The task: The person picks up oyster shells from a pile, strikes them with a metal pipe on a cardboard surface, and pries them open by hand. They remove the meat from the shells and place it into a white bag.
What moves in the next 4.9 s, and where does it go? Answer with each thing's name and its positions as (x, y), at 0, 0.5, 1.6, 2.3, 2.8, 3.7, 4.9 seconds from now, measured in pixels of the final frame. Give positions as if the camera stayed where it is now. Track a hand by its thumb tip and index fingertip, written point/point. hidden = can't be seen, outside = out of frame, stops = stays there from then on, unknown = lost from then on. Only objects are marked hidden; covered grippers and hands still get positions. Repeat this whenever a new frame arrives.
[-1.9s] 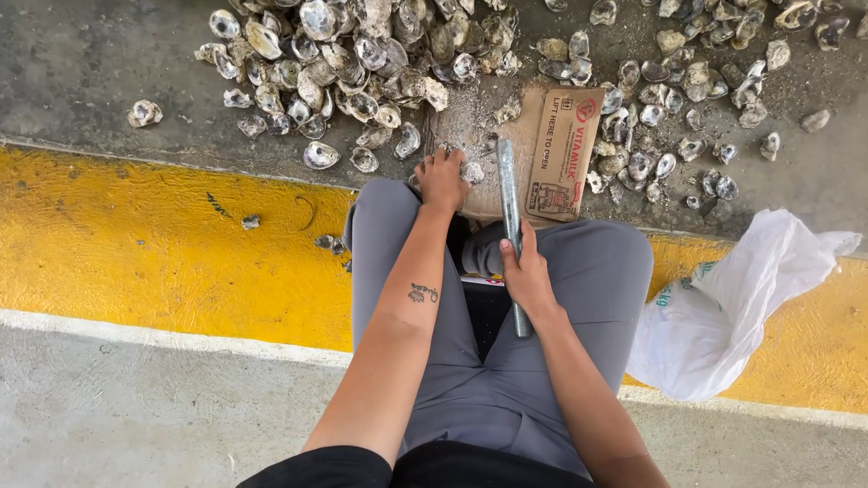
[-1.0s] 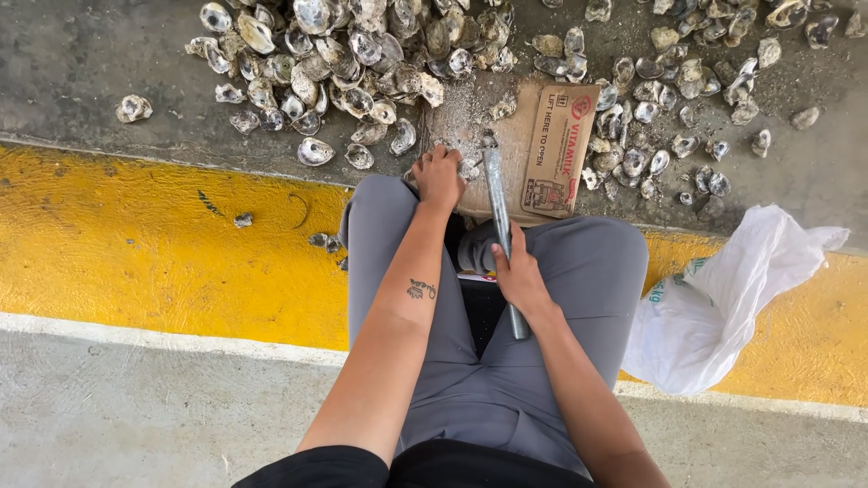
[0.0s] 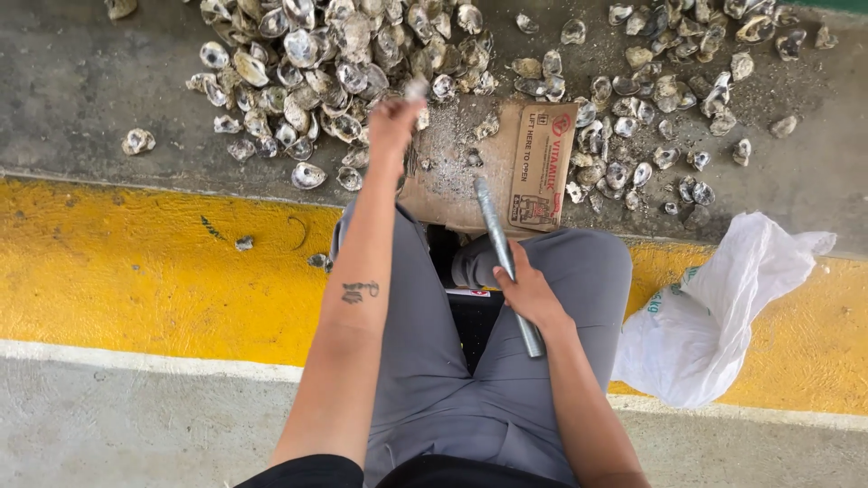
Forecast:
metal pipe hammer with pointed tip: (507, 266) (523, 227) (564, 248) (564, 248) (550, 241) (495, 242) (492, 230)
rough gray oyster shell: (665, 157) (665, 157) (665, 157) (539, 180) (489, 175) (455, 172) (455, 177)
left hand: (423, 104)/(410, 108) (461, 195)/(442, 169) (466, 190)/(450, 173) (536, 201)/(526, 164) (483, 178)/(487, 170) (460, 189)/(449, 166) (462, 190)/(451, 171)
right hand: (497, 267)/(512, 240) (541, 252)/(536, 224) (651, 177)/(679, 162) (554, 185)/(542, 180) (540, 248)/(557, 238) (484, 246)/(498, 225) (482, 241)/(501, 213)

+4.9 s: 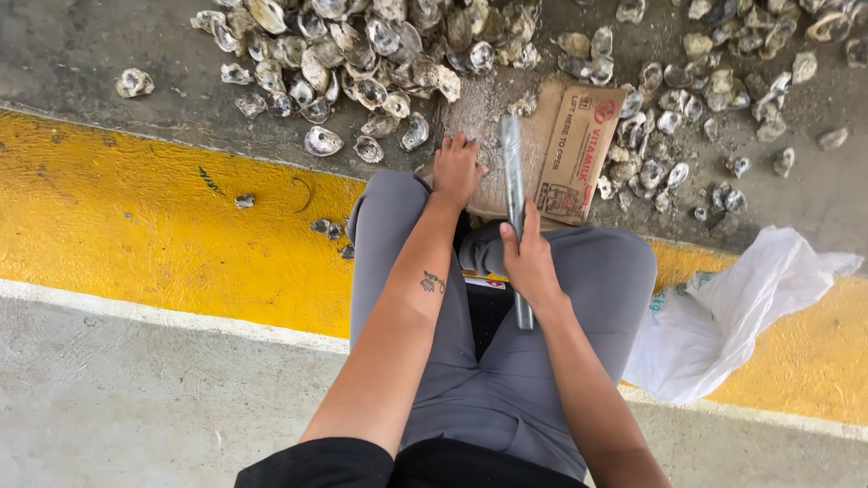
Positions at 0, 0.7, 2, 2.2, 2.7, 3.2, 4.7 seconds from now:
metal pipe hammer with pointed tip: (517, 222) (513, 229) (511, 234) (509, 233) (512, 232) (522, 237) (576, 250)
right hand: (502, 232)/(524, 203) (498, 237)/(520, 208) (496, 234)/(516, 209) (501, 227)/(522, 203) (496, 234)/(516, 209) (511, 231)/(530, 209) (627, 146)/(639, 125)

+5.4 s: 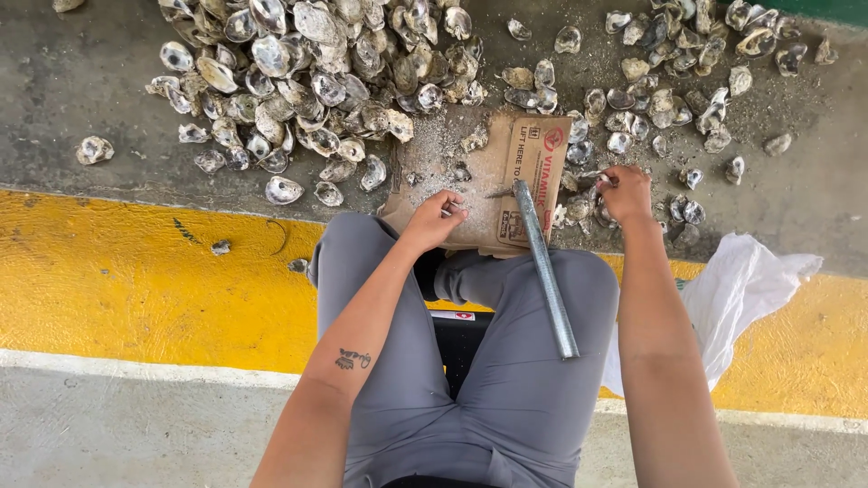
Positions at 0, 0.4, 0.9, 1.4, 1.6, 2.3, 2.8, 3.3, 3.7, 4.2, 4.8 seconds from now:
metal pipe hammer with pointed tip: (545, 268) (545, 268) (549, 261) (542, 242) (521, 268) (491, 258) (486, 255) (495, 241) (494, 242) (514, 252) (530, 252)
white oyster shell with dark spot: (605, 180) (537, 172) (478, 193) (442, 190) (441, 189) (446, 185) (444, 185) (443, 184) (443, 186) (447, 190) (356, 8)
left hand: (466, 215)/(460, 202) (500, 220)/(498, 198) (470, 189)/(471, 191) (442, 200)/(446, 184) (430, 196)/(435, 170) (432, 193)/(435, 173) (426, 193)/(435, 172) (433, 196)/(438, 174) (432, 195)/(436, 173) (445, 199)/(434, 175) (423, 135)/(420, 126)
right hand: (598, 184)/(603, 173) (554, 185)/(552, 167) (525, 232)/(548, 192) (525, 239)/(539, 211) (509, 257)/(509, 232) (478, 249)/(495, 220) (470, 249)/(490, 222) (478, 241)/(501, 211) (478, 241)/(502, 212) (498, 236)/(515, 210) (521, 249)/(540, 215)

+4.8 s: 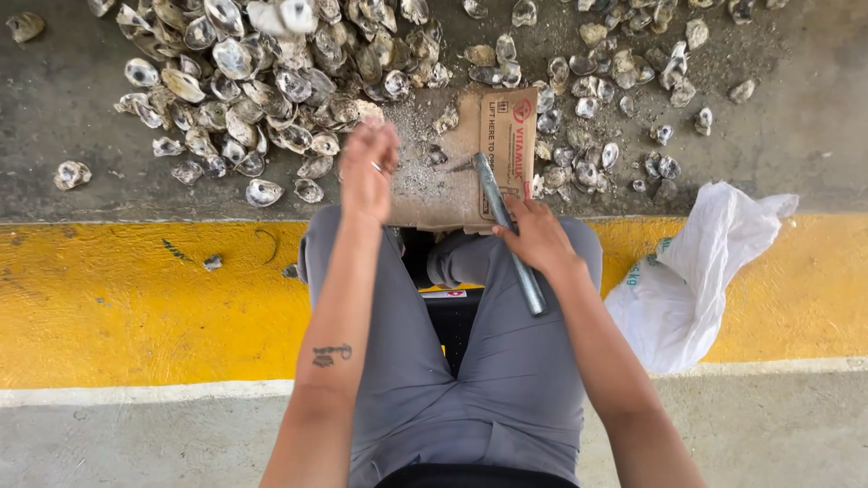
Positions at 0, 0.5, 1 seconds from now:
left hand: (386, 131)/(383, 122) (476, 231)/(477, 227) (470, 226)/(470, 221)
right hand: (498, 230)/(512, 195) (593, 192)/(610, 175) (600, 186)/(614, 157)

